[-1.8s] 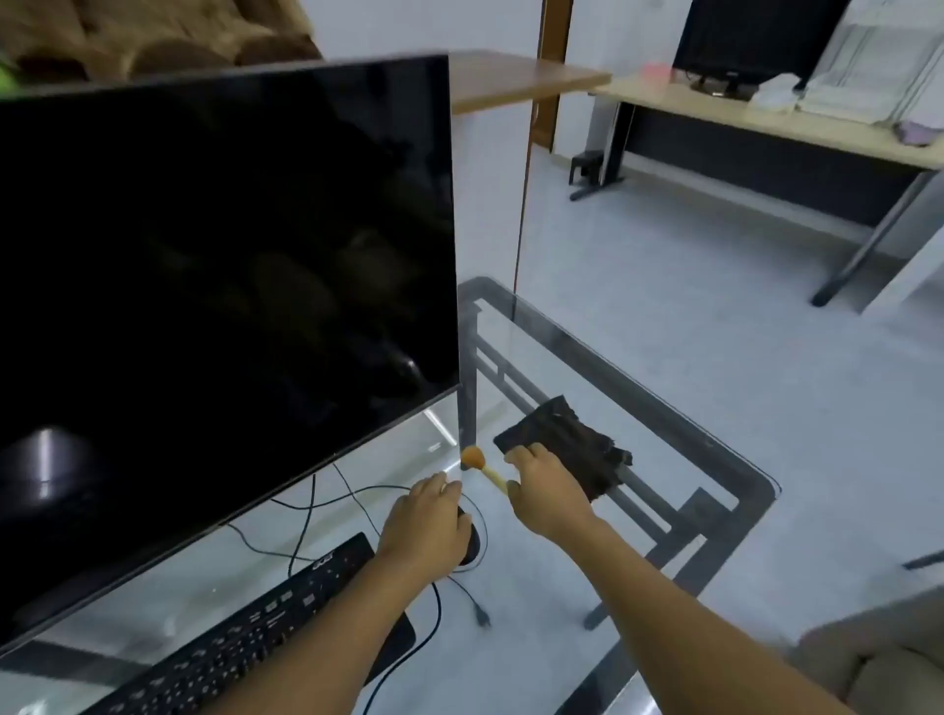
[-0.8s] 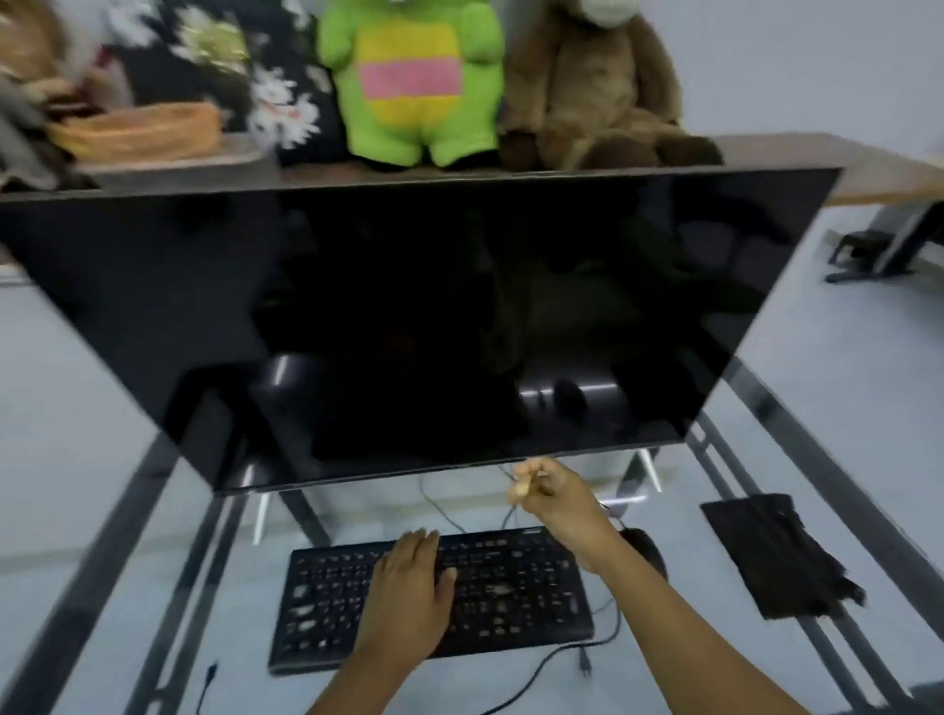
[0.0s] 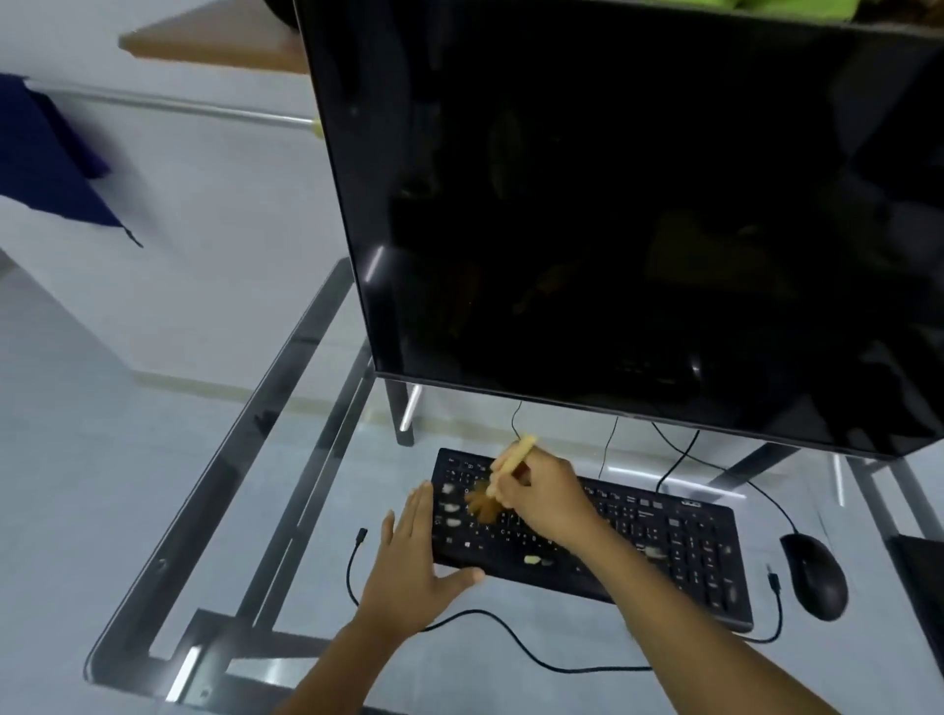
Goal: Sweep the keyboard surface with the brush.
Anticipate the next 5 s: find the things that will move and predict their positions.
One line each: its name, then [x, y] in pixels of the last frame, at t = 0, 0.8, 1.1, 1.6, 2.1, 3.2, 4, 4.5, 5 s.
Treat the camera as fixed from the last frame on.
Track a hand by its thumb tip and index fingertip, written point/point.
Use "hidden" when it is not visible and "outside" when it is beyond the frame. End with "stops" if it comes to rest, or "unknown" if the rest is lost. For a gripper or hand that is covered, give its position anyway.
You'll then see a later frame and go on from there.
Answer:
small brush with yellow handle: [503, 473] [524, 455] [538, 469] [514, 492] [529, 483] [494, 449] [554, 460] [570, 468] [599, 471]
left hand: [488, 566]/[429, 477] [475, 561]/[423, 490] [476, 559]/[422, 489] [486, 570]/[434, 479] [488, 563]/[429, 484] [477, 559]/[419, 489] [477, 558]/[421, 488] [531, 573]/[519, 516] [524, 575]/[516, 520]
right hand: [503, 466]/[499, 471] [521, 451]/[517, 452] [530, 466]/[530, 467] [506, 487]/[507, 483] [524, 482]/[524, 480] [495, 440]/[493, 443] [554, 455]/[551, 458] [574, 461]/[570, 460] [602, 461]/[596, 463]

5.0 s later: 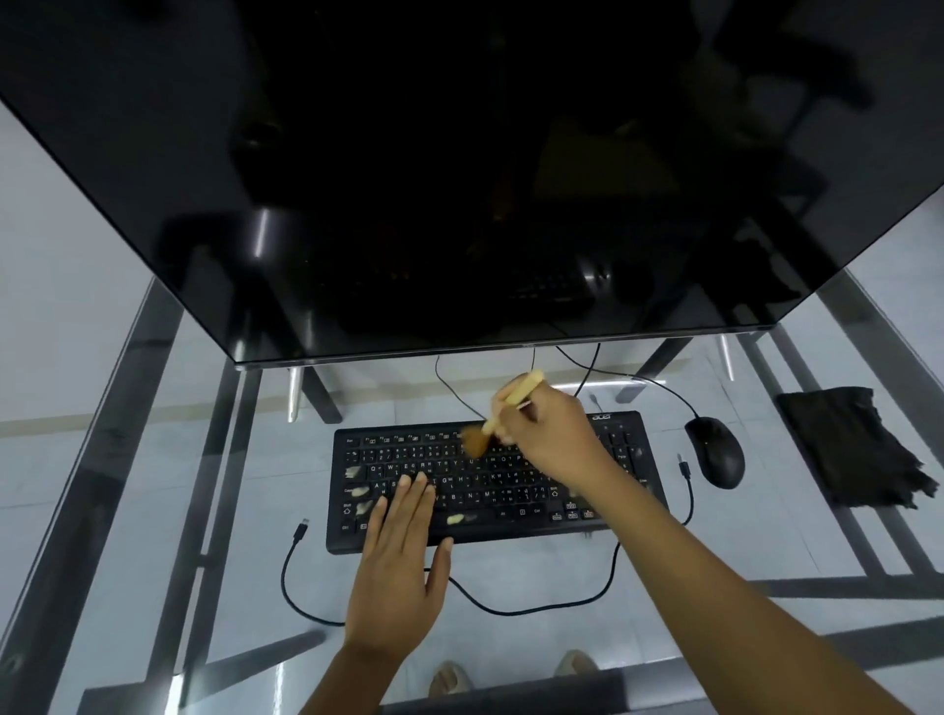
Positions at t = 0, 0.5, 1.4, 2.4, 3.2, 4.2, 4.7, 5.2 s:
small brush with yellow handle: [500, 414] [519, 418] [547, 462] [554, 471] [600, 417] [661, 415] [656, 407] [591, 403]
left hand: [448, 538]/[430, 485] [448, 538]/[431, 486] [451, 540]/[432, 490] [549, 529]/[496, 448] [574, 518]/[524, 432] [575, 526]/[527, 443] [573, 526]/[525, 444] [554, 519]/[510, 443]
right hand: [502, 403]/[496, 407] [520, 410]/[512, 412] [550, 445]/[543, 450] [555, 453]/[548, 458] [611, 406]/[603, 406] [665, 408]/[660, 413] [658, 405]/[651, 407] [594, 392]/[587, 392]

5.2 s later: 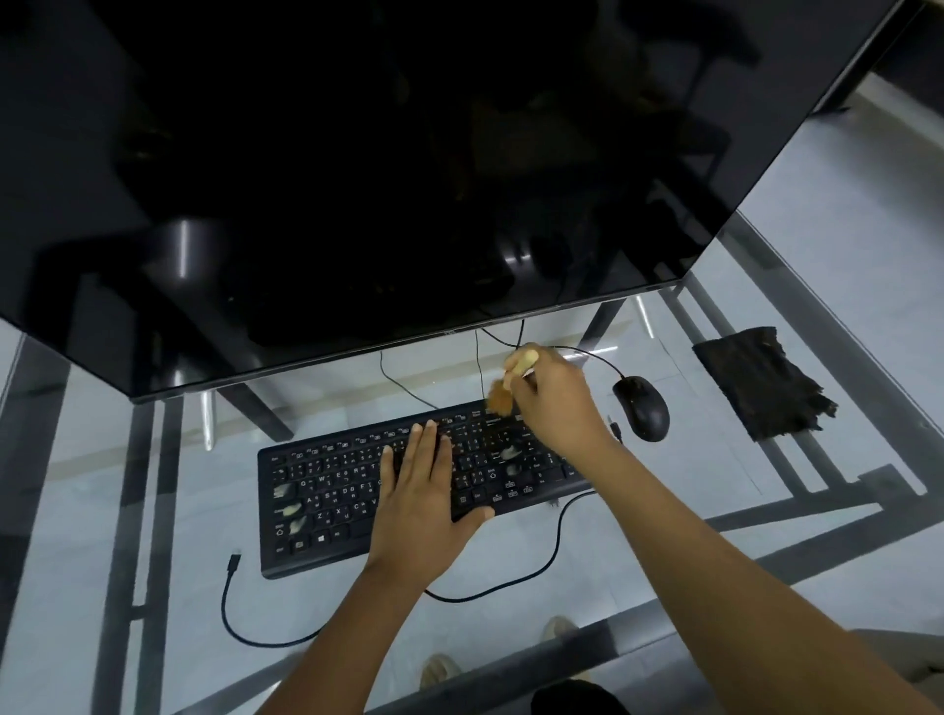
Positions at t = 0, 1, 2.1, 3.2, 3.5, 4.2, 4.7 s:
small brush with yellow handle: [512, 380] [443, 435] [344, 431] [270, 427] [299, 429] [341, 472] [383, 443]
left hand: [492, 500]/[442, 432] [450, 512]/[395, 452] [331, 551]/[247, 510] [332, 547]/[245, 509] [334, 547]/[247, 508] [344, 550]/[251, 506] [384, 536]/[332, 480]
right hand: [514, 369]/[507, 370] [442, 417]/[437, 421] [347, 415]/[345, 420] [282, 414]/[280, 419] [307, 423]/[306, 427] [330, 457]/[333, 459] [382, 434]/[376, 435]

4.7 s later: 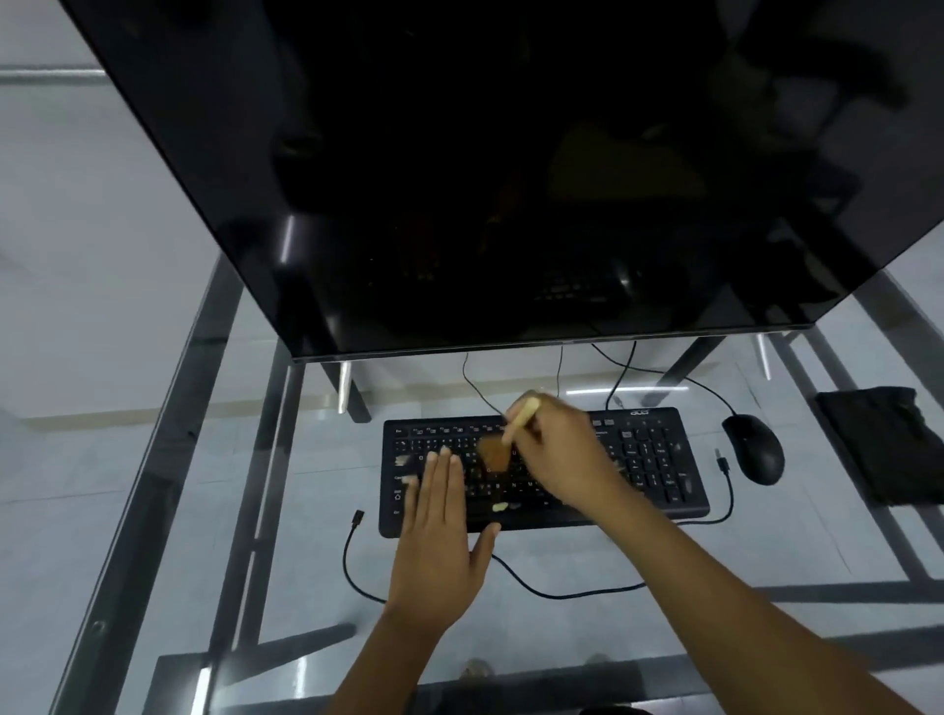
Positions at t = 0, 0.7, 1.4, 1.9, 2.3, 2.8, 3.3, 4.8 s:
small brush with yellow handle: [510, 432] [564, 471] [617, 414] [646, 400] [555, 436] [510, 433] [482, 406] [446, 418]
left hand: [495, 519]/[454, 457] [546, 523]/[493, 449] [579, 514]/[521, 446] [586, 506]/[535, 443] [542, 507]/[487, 445] [505, 521]/[483, 476] [466, 508]/[383, 452] [435, 503]/[376, 460]
right hand: [511, 423]/[505, 423] [564, 455]/[559, 454] [623, 405]/[618, 405] [654, 388]/[648, 389] [557, 416]/[555, 418] [514, 416]/[514, 417] [487, 392]/[485, 393] [452, 401]/[448, 404]

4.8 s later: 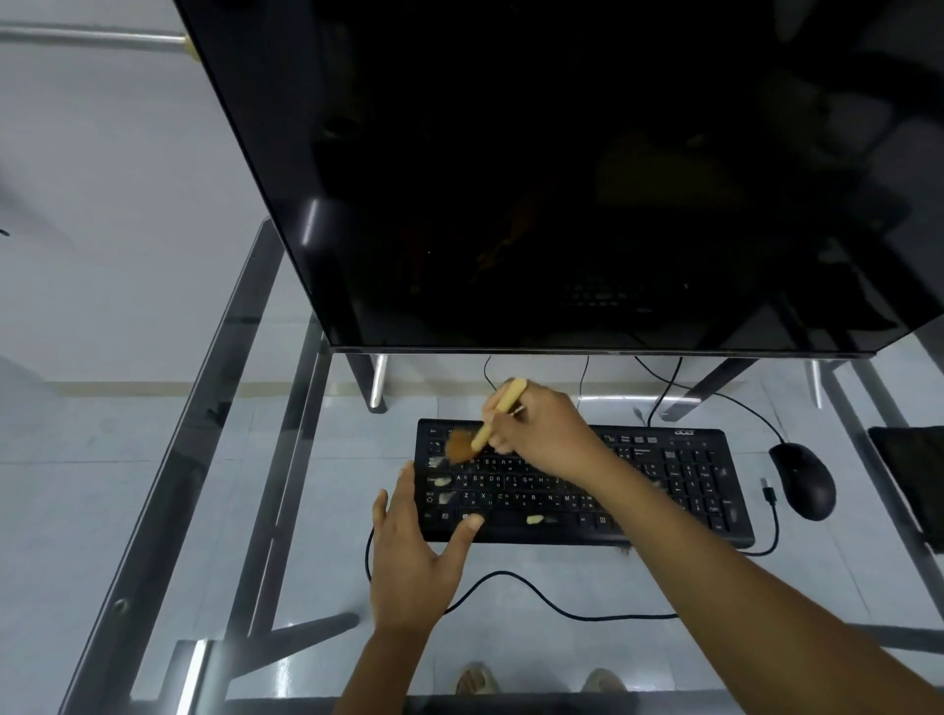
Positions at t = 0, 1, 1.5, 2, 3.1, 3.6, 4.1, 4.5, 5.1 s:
small brush with yellow handle: [488, 425] [549, 432] [574, 418] [623, 418] [672, 436] [699, 421] [729, 428] [747, 448] [795, 442]
left hand: [472, 513]/[409, 462] [475, 516]/[416, 464] [501, 521]/[460, 464] [565, 539]/[524, 469] [577, 493]/[552, 451] [616, 490]/[589, 442] [634, 498]/[608, 453] [658, 532]/[619, 470] [677, 558]/[629, 504]
right hand: [495, 408]/[491, 410] [549, 426]/[546, 426] [578, 407]/[575, 410] [629, 412]/[622, 415] [678, 423]/[675, 428] [710, 414]/[702, 415] [739, 417]/[733, 422] [763, 433]/[756, 439] [811, 442]/[807, 441]

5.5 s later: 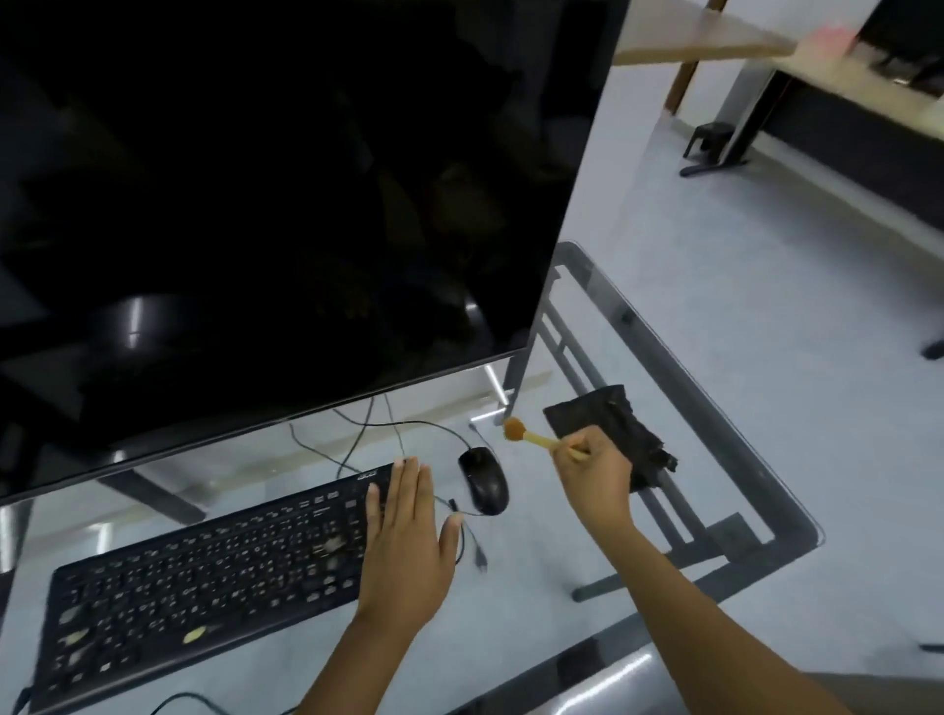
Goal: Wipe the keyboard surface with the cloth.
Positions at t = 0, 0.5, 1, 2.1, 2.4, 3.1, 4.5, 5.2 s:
small brush with yellow handle: [547, 444] [560, 502] [544, 474] stops
black cloth: [614, 432] [614, 432] [605, 448] [167, 606] [131, 628] [170, 603] [147, 648] [149, 650]
left hand: [452, 509]/[423, 467] [568, 433]/[537, 400] [587, 425]/[564, 417] [122, 613]/[105, 601] [110, 648]/[35, 590] [103, 688]/[39, 589] [100, 680]/[48, 591] [103, 682]/[51, 592]
right hand: [560, 448]/[560, 455] [558, 455]/[566, 459] [619, 426]/[634, 421] [183, 583]/[201, 508] [148, 608]/[153, 532] [162, 572]/[142, 537] [106, 653]/[66, 642] [105, 654]/[74, 644]

